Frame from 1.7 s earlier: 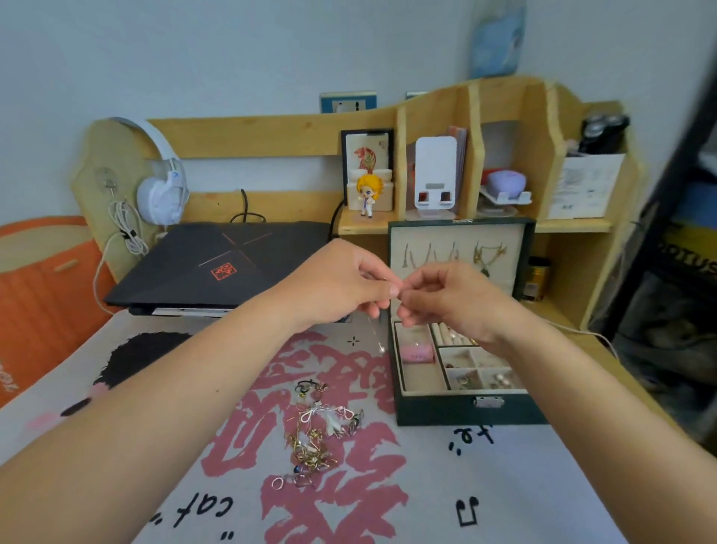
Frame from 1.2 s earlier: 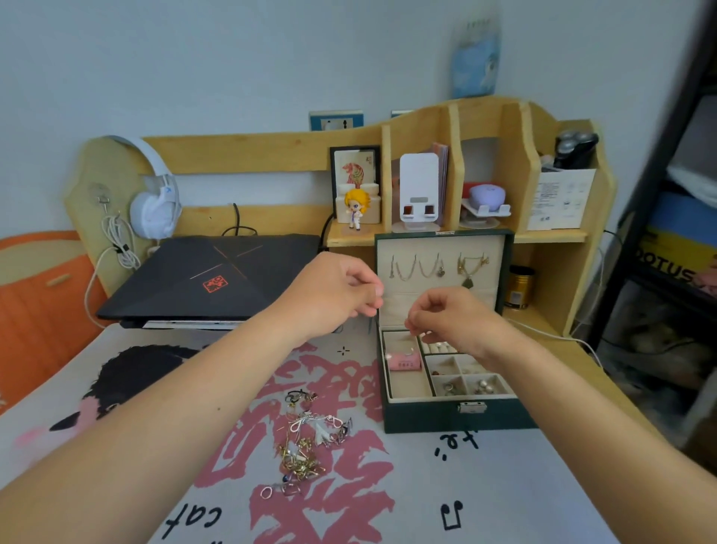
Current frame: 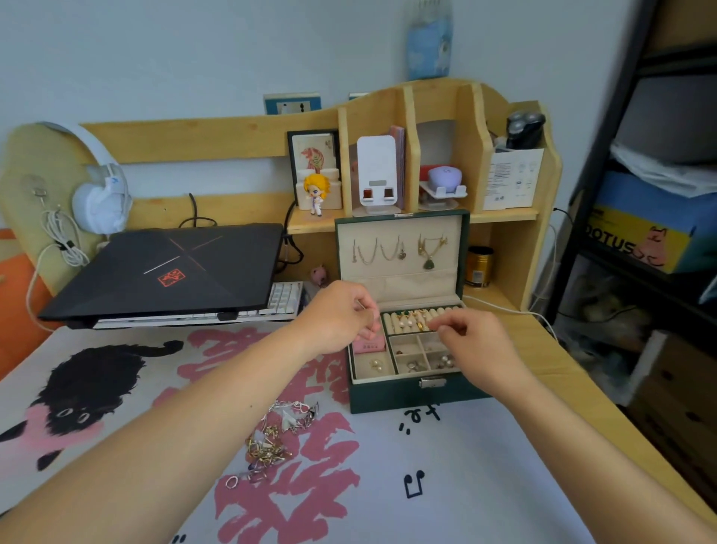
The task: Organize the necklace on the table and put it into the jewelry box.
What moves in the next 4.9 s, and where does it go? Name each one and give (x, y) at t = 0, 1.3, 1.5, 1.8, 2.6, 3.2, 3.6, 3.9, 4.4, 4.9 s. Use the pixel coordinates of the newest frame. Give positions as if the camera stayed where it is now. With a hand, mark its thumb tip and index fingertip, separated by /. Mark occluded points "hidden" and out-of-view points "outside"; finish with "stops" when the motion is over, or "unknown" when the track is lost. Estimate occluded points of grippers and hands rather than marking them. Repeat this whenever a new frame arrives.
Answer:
thin gold chain earrings: hidden hidden hidden (236, 394) (201, 389) (206, 382) (204, 381) (202, 381) (196, 372) (190, 362)
left hand: (373, 311)/(377, 319) (203, 410)/(217, 378) (239, 395)/(243, 378) (236, 392)/(241, 399) (195, 379)/(204, 366) (197, 381)/(209, 367) (196, 379)/(206, 365) (201, 377)/(206, 367) (190, 369)/(188, 359) (188, 369)/(183, 361)
right hand: (443, 323)/(427, 319) (303, 390)/(285, 385) (300, 363)/(280, 358) (307, 367)/(286, 364) (308, 373)/(286, 369) (269, 369)/(254, 375) (250, 380)/(243, 383) (241, 345)/(240, 352) (223, 342)/(218, 339) (196, 361)/(192, 364)

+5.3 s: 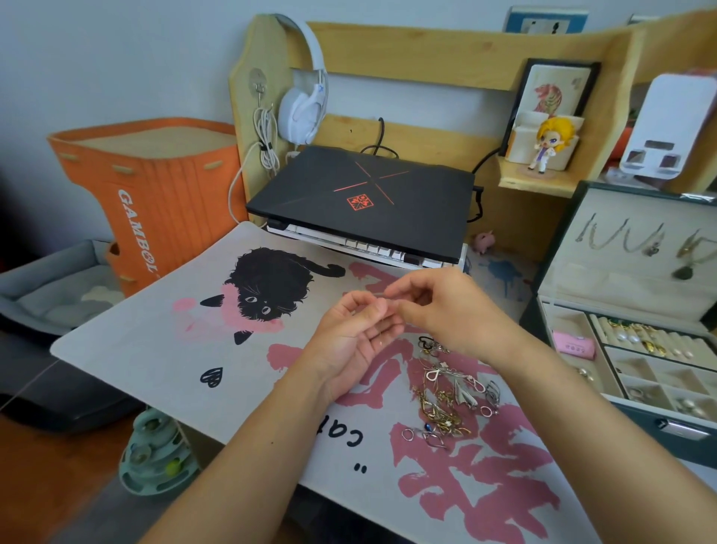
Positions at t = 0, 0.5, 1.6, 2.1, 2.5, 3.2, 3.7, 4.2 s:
thin gold chain earrings: (390, 305) (401, 312) (423, 303) (424, 311) (451, 319) hidden hidden hidden
left hand: (387, 304)/(381, 298) (398, 315)/(394, 310) (411, 325)/(423, 342) (404, 318)/(401, 336) (442, 308)/(439, 328) outside outside outside/(708, 375)
right hand: (388, 301)/(384, 296) (399, 308)/(396, 312) (434, 265)/(431, 278) (461, 295)/(454, 307) (469, 339)/(471, 345) outside outside outside

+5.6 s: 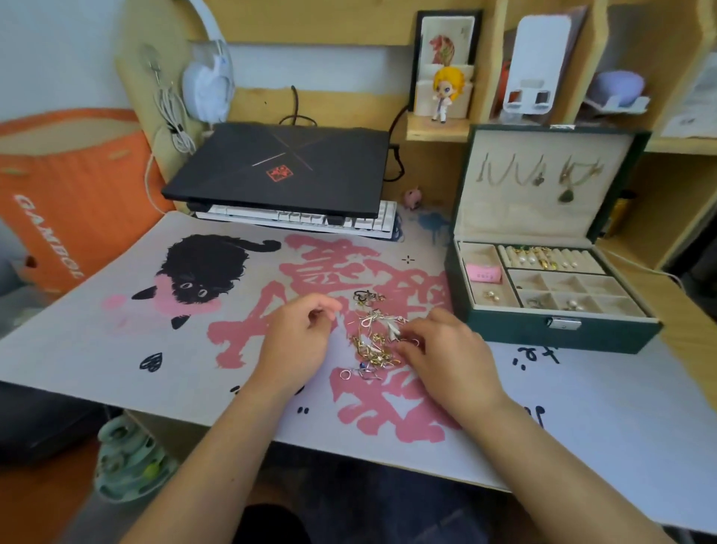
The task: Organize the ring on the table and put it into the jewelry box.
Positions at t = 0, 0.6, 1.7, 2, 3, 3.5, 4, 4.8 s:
silver fan-shaped earring: (391, 328) hidden (316, 315) (316, 312) (334, 311) (355, 336) (323, 315) (324, 314)
silver fan-shaped earring: (369, 345) (369, 345) (369, 345) hidden hidden (379, 347) (353, 342) (379, 354)
left hand: (316, 314)/(342, 307) (397, 366)/(393, 315) (308, 300)/(322, 289) (308, 303)/(316, 298) (329, 308)/(341, 306) (351, 329)/(367, 337) (316, 311)/(332, 311) (335, 320)/(360, 326)
right hand: (394, 339)/(400, 339) (397, 332)/(395, 342) (442, 369)/(414, 330) (429, 392)/(380, 353) (386, 331)/(389, 345) (392, 343)/(382, 337) (370, 354)/(356, 346) (391, 351)/(389, 355)

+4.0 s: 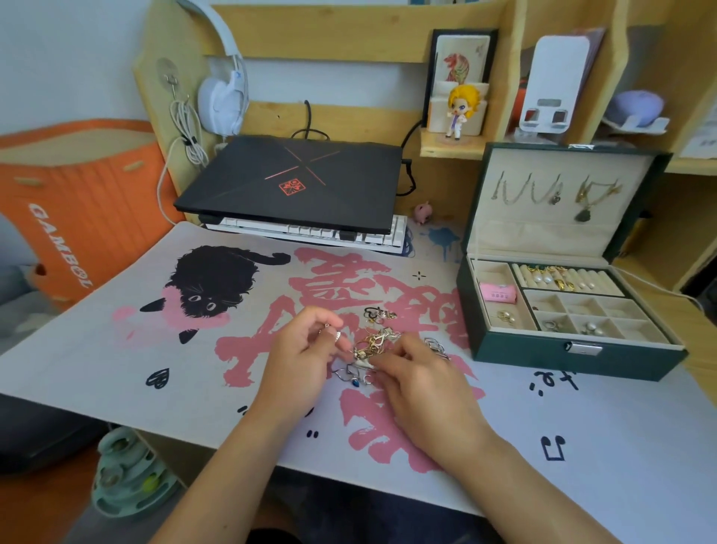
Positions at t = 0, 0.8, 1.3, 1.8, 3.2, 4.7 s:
silver fan-shaped earring: (334, 333) (337, 333) (339, 332) (348, 338) (342, 343) (357, 341)
silver fan-shaped earring: (364, 362) (391, 375) (395, 321) (371, 331) (370, 342) (384, 333)
left hand: (327, 329)/(344, 330) (347, 339)/(373, 347) (341, 334)/(360, 332) (363, 340)/(372, 340) (359, 340)/(372, 339) (344, 338)/(370, 321)
right hand: (382, 375)/(368, 366) (404, 372)/(402, 377) (410, 324)/(403, 323) (383, 333)/(372, 335) (377, 339)/(371, 351) (389, 335)/(387, 337)

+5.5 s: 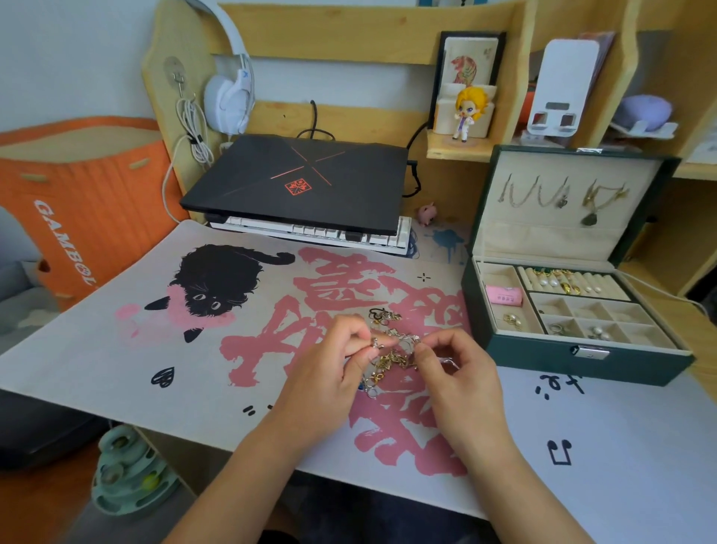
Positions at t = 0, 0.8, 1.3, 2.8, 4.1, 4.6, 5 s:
pearl chain earrings: (513, 320) (513, 320) (513, 320) (513, 320) (513, 320) (524, 295) (637, 373)
silver fan-shaped earring: (376, 342) (378, 342) (377, 340) (332, 336) hidden hidden hidden
silver fan-shaped earring: (408, 343) (408, 343) (406, 343) (342, 321) hidden hidden hidden
green divided jewelry tray: (574, 307) (574, 307) (574, 307) (574, 307) (566, 309) (574, 289) (674, 354)
left hand: (370, 345)/(372, 342) (361, 339)/(370, 340) (360, 336)/(371, 332) (336, 315)/(347, 318) (415, 333)/(424, 318) (399, 342)/(414, 328) (408, 346)/(421, 332)
right hand: (417, 344)/(417, 352) (415, 345)/(414, 353) (414, 346)/(413, 354) (355, 306)/(350, 318) (523, 297)/(547, 306) (523, 281)/(547, 284) (626, 347)/(675, 371)

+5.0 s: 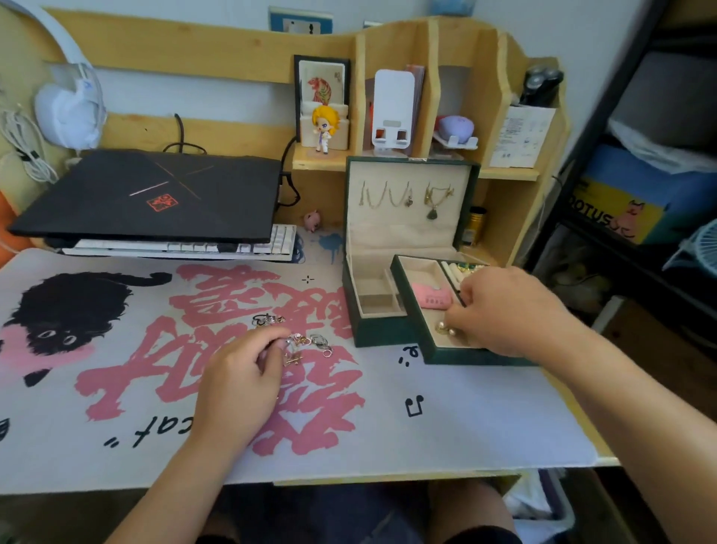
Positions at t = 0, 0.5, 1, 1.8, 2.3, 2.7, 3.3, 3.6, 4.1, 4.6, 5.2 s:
pearl chain earrings: (446, 329) (464, 403) hidden hidden (463, 401) stops
silver fan-shaped earring: hidden hidden (344, 323) (439, 282) stops
silver fan-shaped earring: hidden hidden (348, 353) (379, 273) (418, 257) (453, 268) (441, 276) (435, 281) stops
green divided jewelry tray: (476, 311) (509, 378) stops
silver leaf hook earring: (319, 342) (319, 342) (319, 342) (319, 342) (319, 342) (319, 342) (319, 342) (319, 342) (319, 342) (288, 358) (283, 347)
left hand: (279, 343)/(290, 328) (278, 354)/(290, 338) (355, 328)/(357, 300) (381, 256)/(381, 260) (422, 240)/(422, 238) (369, 249)/(381, 242) (249, 299)/(265, 289) (205, 342)/(224, 340) (213, 350)/(235, 347) (267, 346)/(277, 323) (254, 350)/(260, 341)
right hand: (441, 310)/(471, 322) (464, 381)/(476, 388) (359, 328)/(353, 313) (435, 275)/(435, 279) (417, 247)/(412, 241) (446, 260)/(440, 260) (402, 255)/(390, 251) (335, 359)/(327, 361) (332, 339)/(326, 344) (280, 348)/(272, 355) (288, 348)/(286, 348)

